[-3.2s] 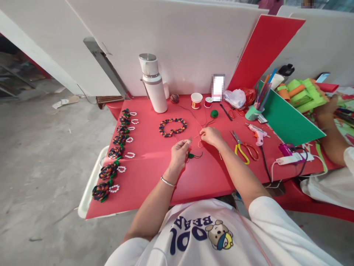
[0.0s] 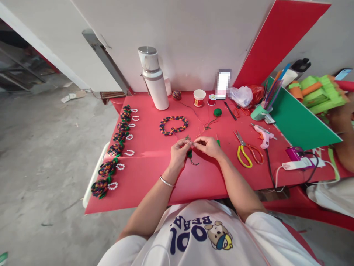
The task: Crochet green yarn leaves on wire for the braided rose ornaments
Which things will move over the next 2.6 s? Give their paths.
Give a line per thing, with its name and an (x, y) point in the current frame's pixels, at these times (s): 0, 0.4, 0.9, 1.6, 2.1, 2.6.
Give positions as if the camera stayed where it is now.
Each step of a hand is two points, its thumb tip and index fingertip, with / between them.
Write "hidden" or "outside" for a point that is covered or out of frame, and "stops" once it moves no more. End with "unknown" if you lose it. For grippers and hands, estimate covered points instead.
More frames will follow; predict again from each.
right hand: (193, 144)/(193, 146) (193, 144)/(194, 145) (195, 145)/(196, 145) (197, 140)/(199, 140) (196, 143)/(197, 141) (198, 139)/(199, 137)

